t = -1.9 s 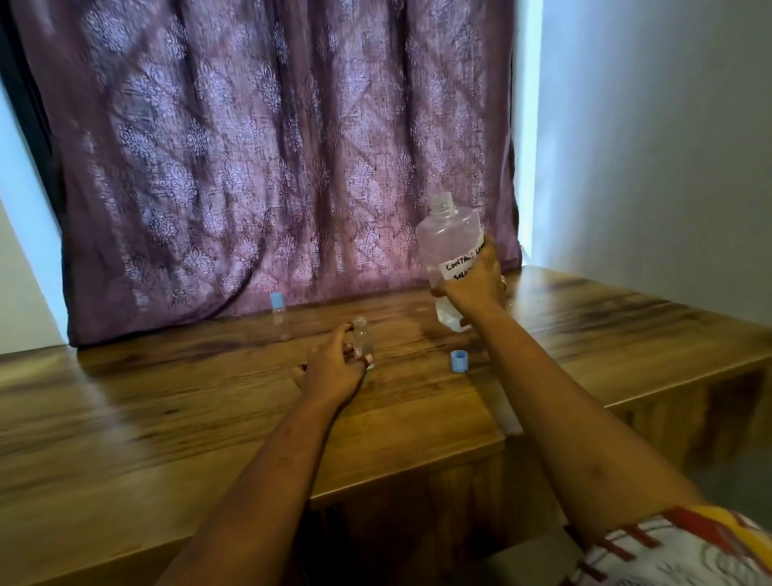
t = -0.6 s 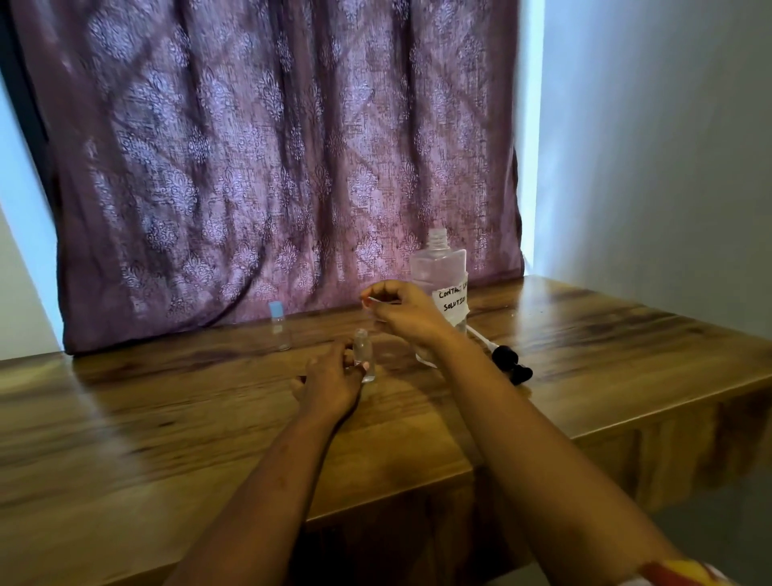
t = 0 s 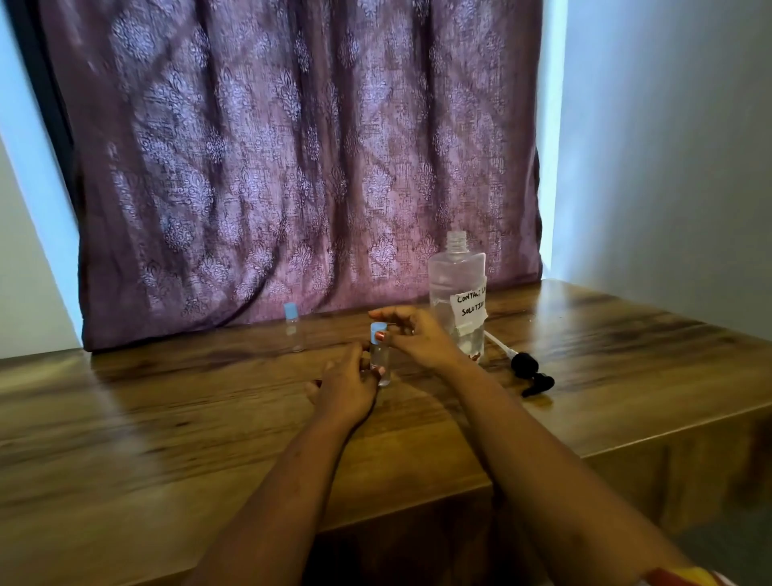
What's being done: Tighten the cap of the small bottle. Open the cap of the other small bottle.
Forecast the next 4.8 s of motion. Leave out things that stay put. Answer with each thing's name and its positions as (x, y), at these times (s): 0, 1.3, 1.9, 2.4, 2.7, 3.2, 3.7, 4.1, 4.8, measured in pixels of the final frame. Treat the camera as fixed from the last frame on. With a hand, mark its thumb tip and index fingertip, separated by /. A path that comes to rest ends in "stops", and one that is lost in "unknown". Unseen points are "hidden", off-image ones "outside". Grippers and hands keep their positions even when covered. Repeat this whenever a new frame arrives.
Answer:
small clear bottle: (380, 361) (380, 363) (380, 365) (381, 366) (379, 366) (379, 367) (379, 351) (376, 322) (374, 318)
small blue cap: (379, 332) (377, 333) (379, 334) (379, 334) (377, 333) (374, 334) (377, 322) (375, 301) (372, 300)
left hand: (377, 362)/(374, 349) (385, 363)/(379, 344) (375, 362)/(371, 347) (375, 364)/(371, 346) (373, 362)/(372, 347) (372, 361)/(366, 345) (365, 363)/(350, 330) (308, 334)/(280, 317) (284, 335)/(274, 326)
right hand: (381, 337)/(375, 316) (368, 351)/(371, 322) (363, 346)/(374, 317) (367, 344)/(377, 319) (364, 342)/(364, 309) (366, 342)/(384, 319) (365, 344)/(375, 323) (367, 313)/(378, 308) (287, 323)/(280, 303)

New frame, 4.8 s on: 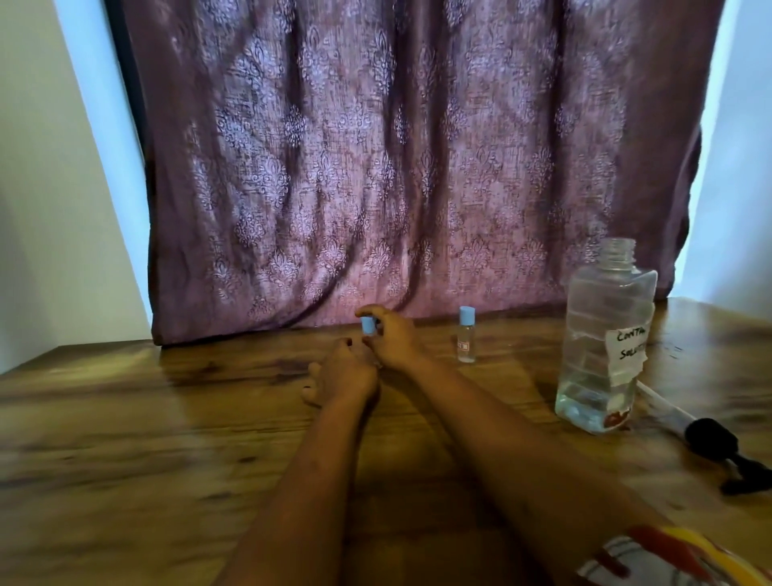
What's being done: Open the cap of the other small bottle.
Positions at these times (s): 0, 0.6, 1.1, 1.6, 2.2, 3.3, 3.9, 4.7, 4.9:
small clear bottle: (369, 346) (480, 395) (501, 436) (506, 444) (500, 438) (509, 444) (508, 444) (509, 434) (512, 438)
small blue cap: (368, 325) (480, 354) (511, 400) (503, 397) (504, 396) (506, 397) (504, 395) (564, 425) (564, 452)
left hand: (361, 351)/(349, 339) (489, 404)/(481, 397) (517, 447)/(498, 420) (533, 450)/(508, 422) (512, 447)/(503, 428) (533, 450)/(513, 421) (524, 451)/(511, 429) (533, 446)/(504, 424) (537, 451)/(505, 418)
right hand: (366, 337)/(357, 312) (470, 362)/(464, 335) (483, 404)/(500, 391) (495, 397)/(486, 377) (482, 409)/(484, 361) (489, 403)/(487, 377) (489, 402)/(487, 372) (552, 433)/(541, 401) (559, 461)/(549, 412)

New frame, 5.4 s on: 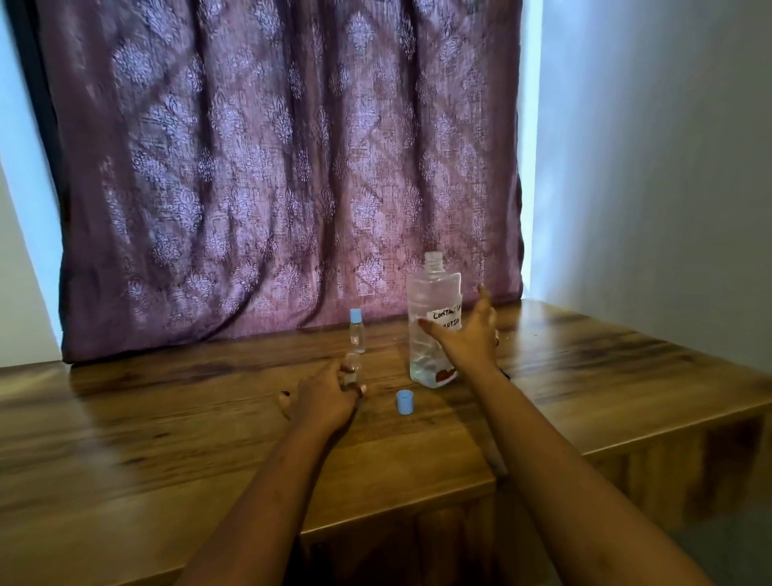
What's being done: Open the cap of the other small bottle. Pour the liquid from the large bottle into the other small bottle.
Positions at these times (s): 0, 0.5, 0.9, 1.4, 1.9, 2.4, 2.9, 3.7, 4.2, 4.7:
large clear labelled bottle: (434, 321) (419, 310) (417, 331) (419, 333) (420, 332) (421, 329) (422, 327) (422, 323) stops
left hand: (364, 382)/(355, 369) (363, 372)/(356, 361) (363, 369)/(349, 342) (361, 369)/(350, 347) (361, 370)/(344, 345) (362, 370)/(342, 345) (364, 372)/(342, 348) stops
right hand: (420, 319)/(481, 285) (401, 336)/(440, 285) (405, 362)/(415, 303) (407, 371)/(411, 304) (416, 366)/(410, 305) (420, 354)/(408, 301) (419, 349)/(405, 297) stops

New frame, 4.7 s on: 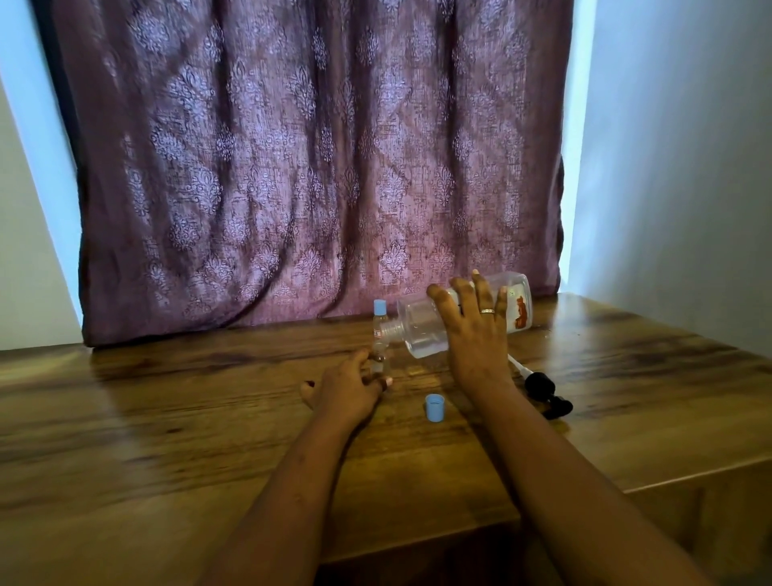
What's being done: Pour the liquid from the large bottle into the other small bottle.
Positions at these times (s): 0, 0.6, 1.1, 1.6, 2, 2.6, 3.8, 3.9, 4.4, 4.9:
left hand: (388, 373)/(371, 347) (390, 373)/(374, 349) (389, 372)/(375, 348) (389, 374)/(370, 349) (389, 374)/(373, 351) (387, 374)/(369, 349) (392, 376)/(378, 362) stops

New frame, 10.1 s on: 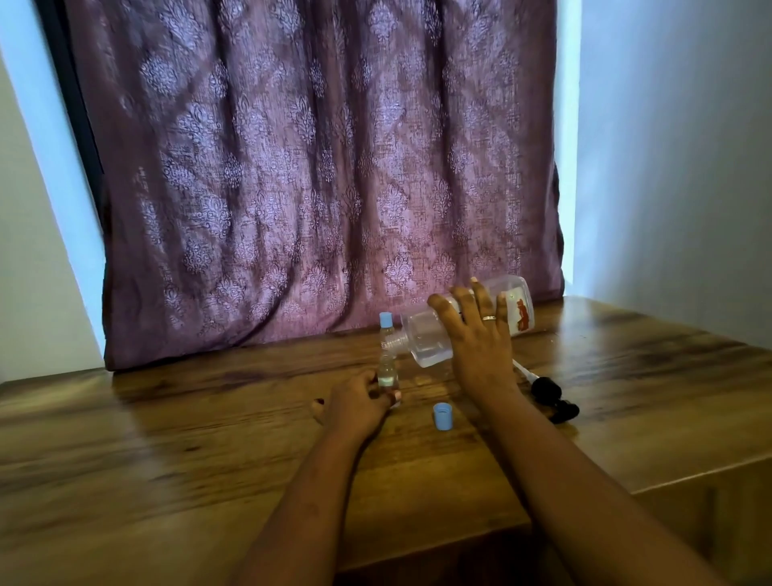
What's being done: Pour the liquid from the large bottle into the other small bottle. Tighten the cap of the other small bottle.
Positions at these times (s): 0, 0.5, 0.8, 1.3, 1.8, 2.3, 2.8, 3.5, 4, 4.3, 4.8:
large clear labelled bottle: (461, 321) (463, 304) (465, 314) (456, 321) stops
small blue cap: (443, 417) (443, 417) (443, 417) (443, 417) (435, 409) (394, 344) (386, 351) stops
right hand: (458, 357)/(436, 296) (440, 330)/(489, 273) (438, 328)/(497, 283) (440, 327)/(495, 287) (433, 421)/(425, 411) (394, 346)/(390, 334) (371, 365)/(377, 335) (375, 363)/(382, 327) (373, 365)/(383, 325) (374, 364)/(387, 328) (376, 362)/(384, 336)

